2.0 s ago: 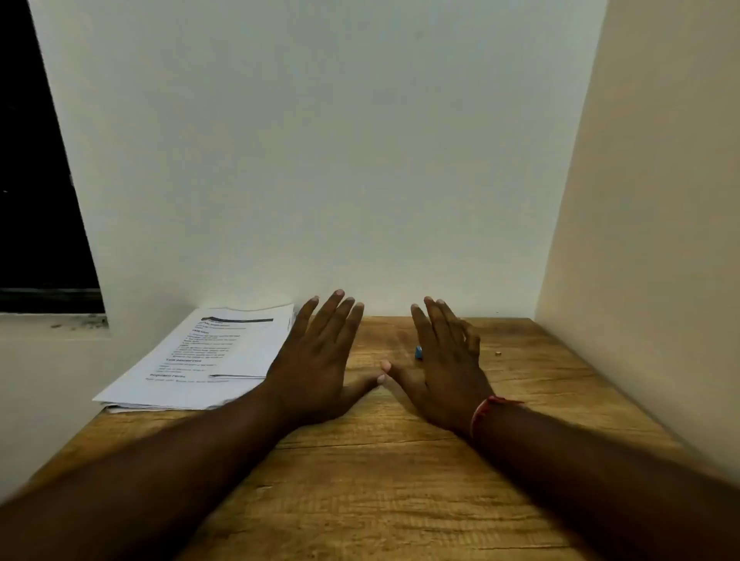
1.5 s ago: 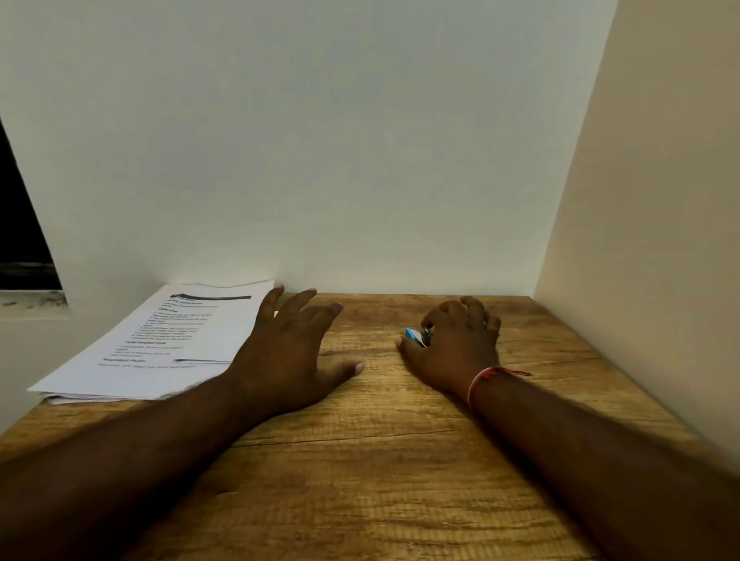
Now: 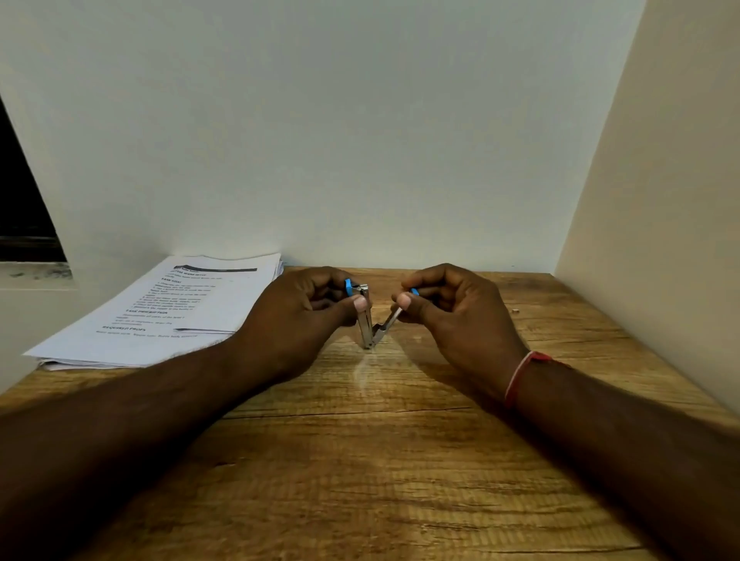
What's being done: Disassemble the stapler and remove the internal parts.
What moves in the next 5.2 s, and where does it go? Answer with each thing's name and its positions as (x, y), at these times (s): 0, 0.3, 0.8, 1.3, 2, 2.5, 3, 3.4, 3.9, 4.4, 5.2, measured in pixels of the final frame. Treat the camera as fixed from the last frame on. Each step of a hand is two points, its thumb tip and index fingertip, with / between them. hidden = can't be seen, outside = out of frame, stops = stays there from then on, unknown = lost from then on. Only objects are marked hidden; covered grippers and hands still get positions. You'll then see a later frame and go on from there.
small metal stapler with blue tips: (375, 324) (359, 324) (370, 330) (374, 340) (375, 337) (369, 327) (367, 338) (380, 344) (379, 346) (387, 338) (378, 331)
left hand: (361, 304)/(362, 297) (343, 296)/(344, 287) (367, 304)/(367, 279) (382, 315)/(379, 285) (388, 310)/(375, 297) (350, 298)/(341, 287) (334, 347)/(321, 337) (372, 365)/(383, 325) (371, 364)/(393, 330) (371, 361)/(359, 338) (375, 361)/(358, 341)
right hand: (403, 301)/(408, 290) (401, 325)/(408, 315) (394, 326)/(393, 298) (398, 313)/(390, 298) (386, 310)/(384, 309) (409, 310)/(409, 311) (416, 323)/(413, 327) (407, 328)/(402, 330) (406, 329)/(402, 331) (409, 322)/(403, 325) (391, 315)/(385, 253)

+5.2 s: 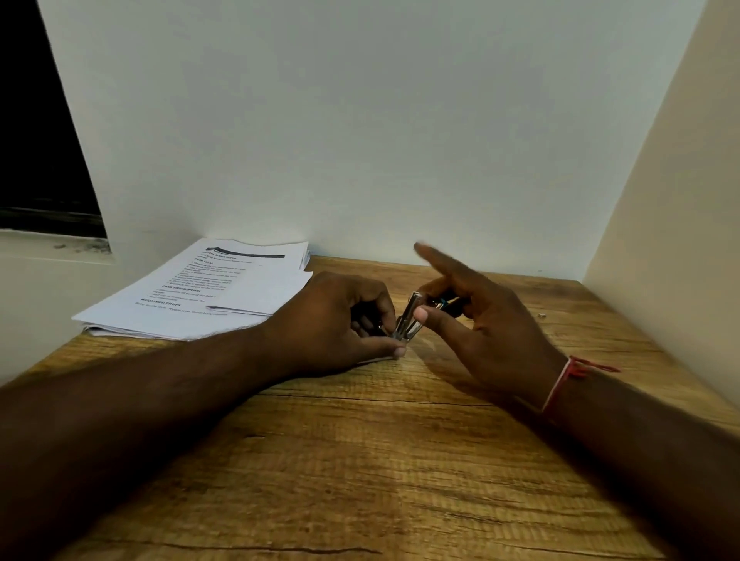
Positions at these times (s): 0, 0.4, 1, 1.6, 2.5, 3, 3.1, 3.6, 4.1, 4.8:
small metal stapler with blue tips: (407, 323) (410, 330) (404, 339) (408, 326) (408, 320) (400, 319) (400, 321) (406, 330) (397, 340) (393, 340)
left hand: (402, 352)/(386, 332) (400, 347)/(374, 332) (389, 352)/(382, 329) (393, 324)/(392, 312) (383, 348)/(390, 307) (385, 342)/(393, 311) (385, 340)/(393, 311) (385, 322)/(387, 329) (384, 302)/(388, 323) (389, 293)/(391, 309)
right hand: (421, 308)/(419, 246) (431, 314)/(427, 311) (423, 327)/(427, 334) (430, 317)/(431, 314) (419, 348)/(420, 322) (421, 336)/(416, 317) (420, 335)/(414, 318) (429, 325)/(414, 322) (426, 326)/(418, 331) (423, 328)/(414, 324)

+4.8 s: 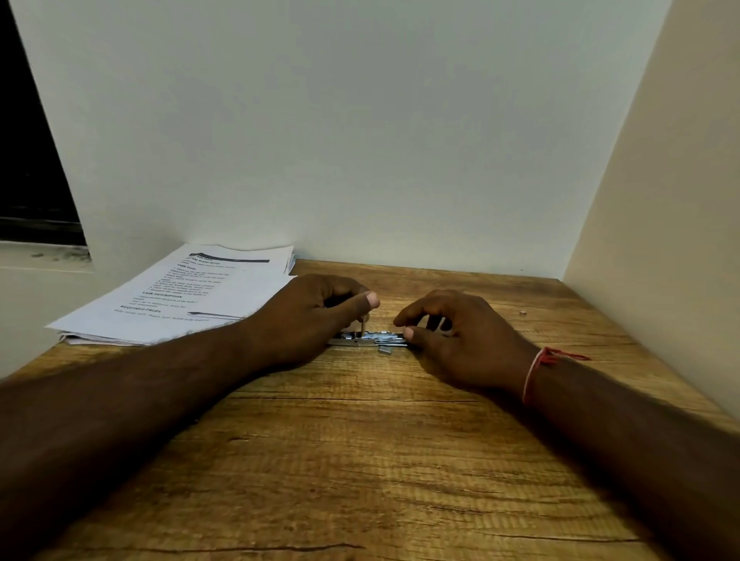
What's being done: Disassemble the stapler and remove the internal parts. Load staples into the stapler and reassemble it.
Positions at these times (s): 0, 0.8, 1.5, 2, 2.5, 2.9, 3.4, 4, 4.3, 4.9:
small metal stapler with blue tips: (370, 339) (363, 342) (377, 329) (376, 320) stops
small blue staple box: hidden hidden (462, 314) (452, 304) (407, 328) (404, 332) (383, 358) (362, 375) stops
left hand: (371, 294)/(374, 310) (368, 303)/(363, 302) (334, 329)/(349, 302) (356, 298)/(349, 269) (388, 315)/(376, 324) (386, 311)/(387, 332) (371, 375)/(374, 350) (349, 385)/(346, 364) stops
right hand: (406, 328)/(397, 324) (407, 346)/(393, 331) (461, 316)/(486, 308) (455, 313)/(457, 302) (414, 338)/(410, 318) (410, 343)/(404, 320) (401, 376)/(391, 331) (409, 383)/(403, 359) (402, 366)/(403, 370) (400, 379)/(400, 377)

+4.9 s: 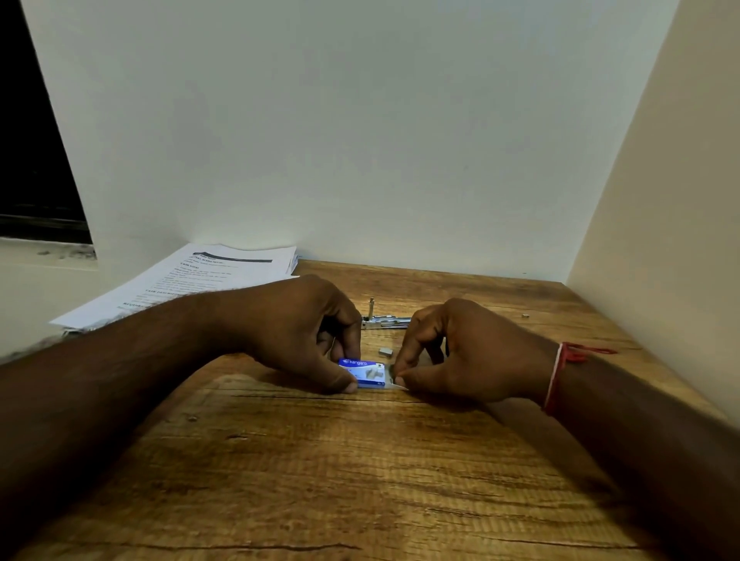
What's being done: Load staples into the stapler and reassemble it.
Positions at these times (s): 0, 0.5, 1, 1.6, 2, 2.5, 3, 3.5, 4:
small metal stapler with blue tips: (379, 322) (379, 322) (379, 322) (379, 322) (363, 319) (361, 319) (362, 318) (373, 317) (376, 317)
left hand: (353, 381)/(350, 360) (388, 329)/(394, 299) (382, 309)/(385, 300) (364, 320)/(369, 275) (366, 322)/(379, 289) (365, 318)/(379, 292) stops
right hand: (401, 378)/(401, 377) (405, 315)/(404, 316) (410, 318)/(401, 307) (404, 306)/(404, 305) (384, 315)/(389, 316) (390, 313)/(389, 315) (391, 315)/(385, 313) (401, 327)/(379, 317) (415, 323)/(401, 315)

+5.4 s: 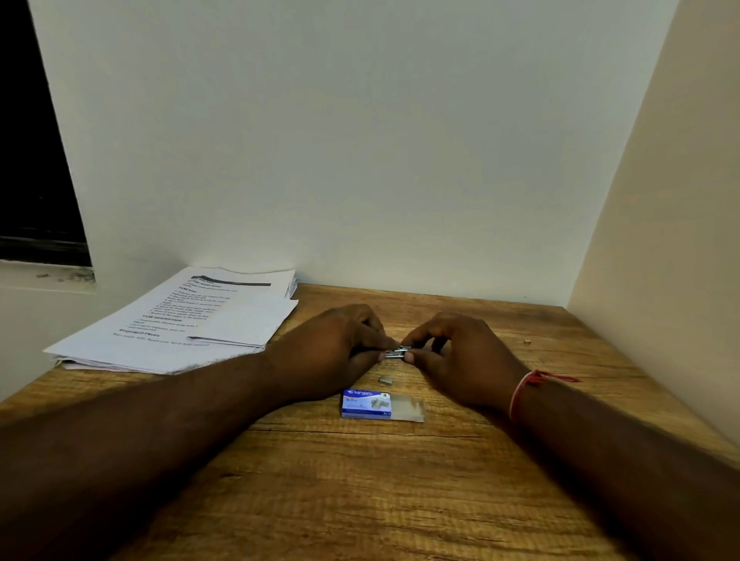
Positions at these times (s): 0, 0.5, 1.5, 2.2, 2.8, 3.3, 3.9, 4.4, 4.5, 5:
small metal stapler with blue tips: (394, 352) (394, 353) (369, 334) (389, 328) (391, 330) (390, 333) (389, 336) (384, 339) (384, 340) (378, 337)
left hand: (386, 347)/(403, 338) (377, 353)/(393, 348) (336, 329)/(332, 323) (385, 334)/(386, 317) (387, 343)/(390, 326) (388, 345)/(390, 327) (374, 329)/(373, 295) (362, 346)/(372, 320) (362, 347)/(372, 321) (371, 343)/(374, 304)
right hand: (406, 351)/(405, 347) (406, 351)/(401, 346) (413, 343)/(414, 340) (400, 338)/(399, 311) (399, 341)/(395, 315) (395, 344)/(389, 319) (402, 344)/(401, 329) (397, 352)/(402, 347) (395, 356)/(404, 345) (385, 374)/(381, 355)

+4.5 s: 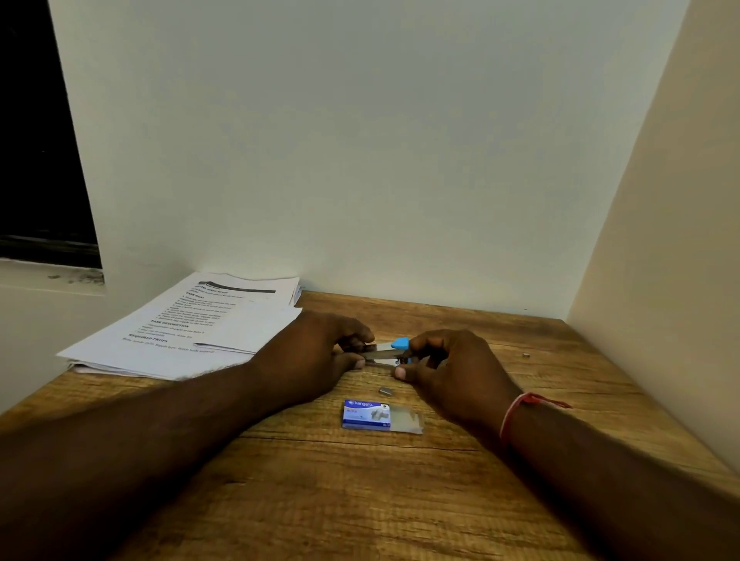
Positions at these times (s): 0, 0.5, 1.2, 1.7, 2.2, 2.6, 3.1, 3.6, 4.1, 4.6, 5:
small blue staple box: (375, 416) (375, 416) (368, 406) (365, 399) (360, 400) (365, 400) (371, 404) (385, 399) (493, 346) (499, 344) hidden
left hand: (362, 358)/(373, 333) (372, 356)/(376, 316) (360, 412)/(356, 391) (349, 408)/(348, 380) (345, 405)/(344, 384) (353, 404)/(353, 385) (365, 408)/(365, 389) (371, 411)/(374, 378) (358, 380)/(354, 363) (337, 357)/(327, 352) (197, 289)/(118, 304)
right hand: (396, 368)/(404, 358) (384, 388)/(381, 368) (390, 381)/(387, 331) (406, 367)/(395, 356) (409, 401)/(395, 374) (398, 399)/(389, 391) (392, 401)/(388, 393) (396, 408)/(399, 391) (491, 356)/(506, 350) (500, 354)/(514, 349) (411, 363)/(421, 306)

